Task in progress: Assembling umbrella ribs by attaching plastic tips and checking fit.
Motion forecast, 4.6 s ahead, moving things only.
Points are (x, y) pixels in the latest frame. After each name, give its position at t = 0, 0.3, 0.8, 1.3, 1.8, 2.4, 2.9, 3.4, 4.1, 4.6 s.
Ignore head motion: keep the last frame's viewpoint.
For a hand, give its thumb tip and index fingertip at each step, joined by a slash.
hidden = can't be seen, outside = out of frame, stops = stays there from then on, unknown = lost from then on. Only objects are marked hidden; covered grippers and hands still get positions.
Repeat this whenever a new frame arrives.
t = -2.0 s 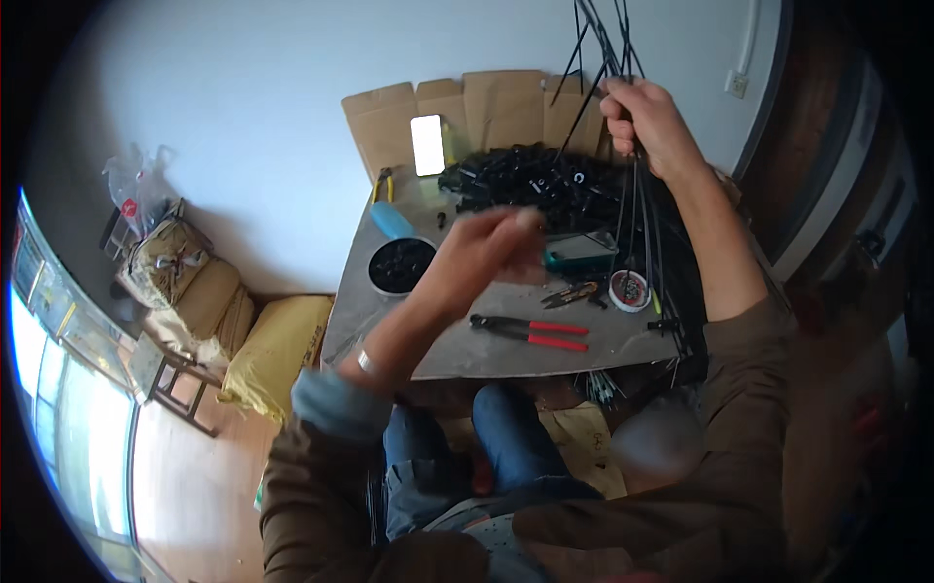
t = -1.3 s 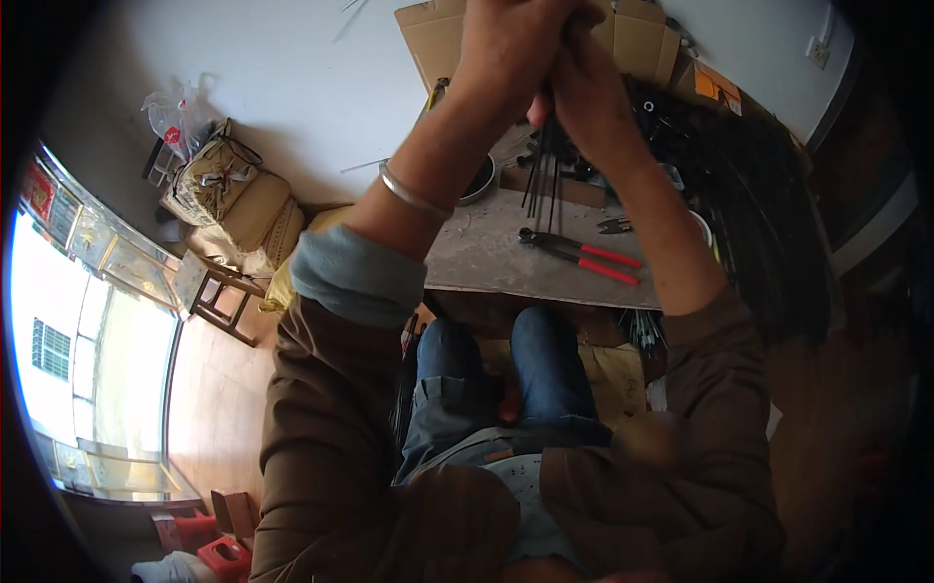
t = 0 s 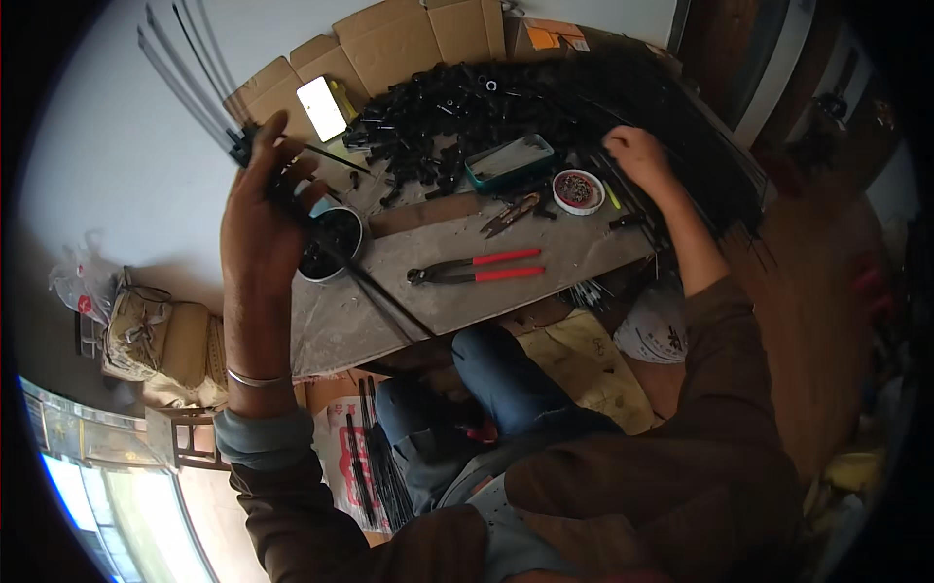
bundle of black umbrella ribs: (285, 197) (367, 150) (433, 162) (414, 173) (357, 188) (375, 229) (388, 248) (418, 271) (411, 276) (402, 291)
single black umbrella rib: hidden hidden hidden (457, 176) (412, 128) hidden hidden hidden hidden hidden
left hand: (265, 140)/(288, 118) (369, 112)/(382, 92) (433, 120)/(451, 111) (413, 141)/(433, 137) (366, 154)/(387, 154) (362, 180)/(381, 159) (405, 262)/(434, 238) (436, 296)/(449, 282) (459, 346)/(434, 274) (410, 264)/(410, 220)
right hand: (606, 141)/(607, 142) (619, 150)/(629, 148) (607, 110)/(610, 108) (438, 165)/(438, 152) (409, 136)/(420, 128) (481, 285)/(472, 258) (427, 273)/(383, 241) (429, 189)/(402, 153) (367, 276)/(356, 285) (395, 291)/(384, 290)

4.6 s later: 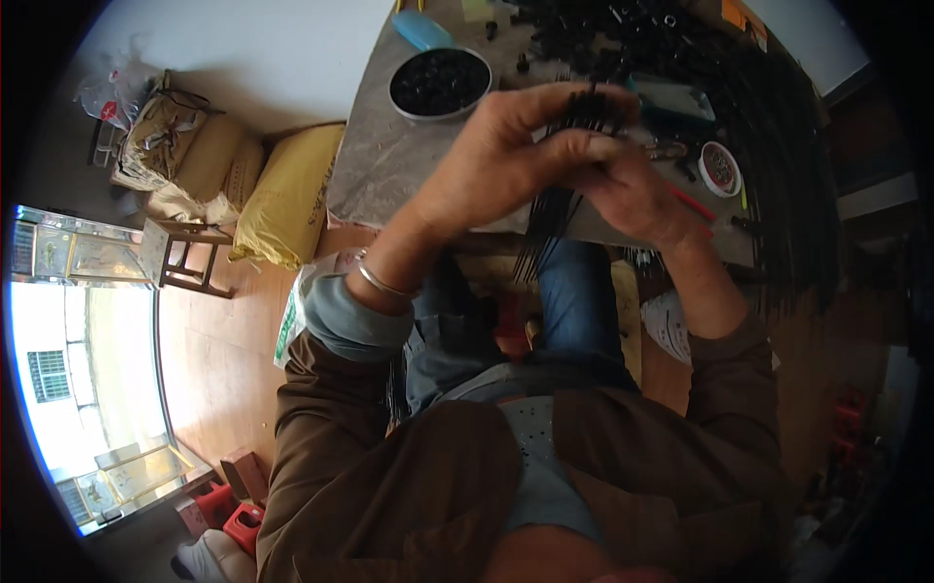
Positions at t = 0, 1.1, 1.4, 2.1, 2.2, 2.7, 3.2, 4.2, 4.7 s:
thin metal wire: hidden hidden (684, 64) (632, 117) (629, 115) (635, 123) (615, 135) (593, 127) (607, 129)
left hand: (607, 152)/(618, 104) (610, 155)/(625, 131) (608, 152)/(622, 130) (607, 140)/(625, 124) (607, 140)/(622, 123) (622, 158)/(639, 137) (612, 175)/(626, 138) (600, 186)/(601, 139) (607, 189)/(610, 149)
right hand: (552, 170)/(533, 161) (662, 96)/(665, 94) (679, 63)/(678, 64) (663, 132)/(653, 113) (660, 128)/(651, 112) (668, 127)/(660, 116) (635, 143)/(640, 120) (614, 133)/(627, 115) (625, 135)/(638, 125)

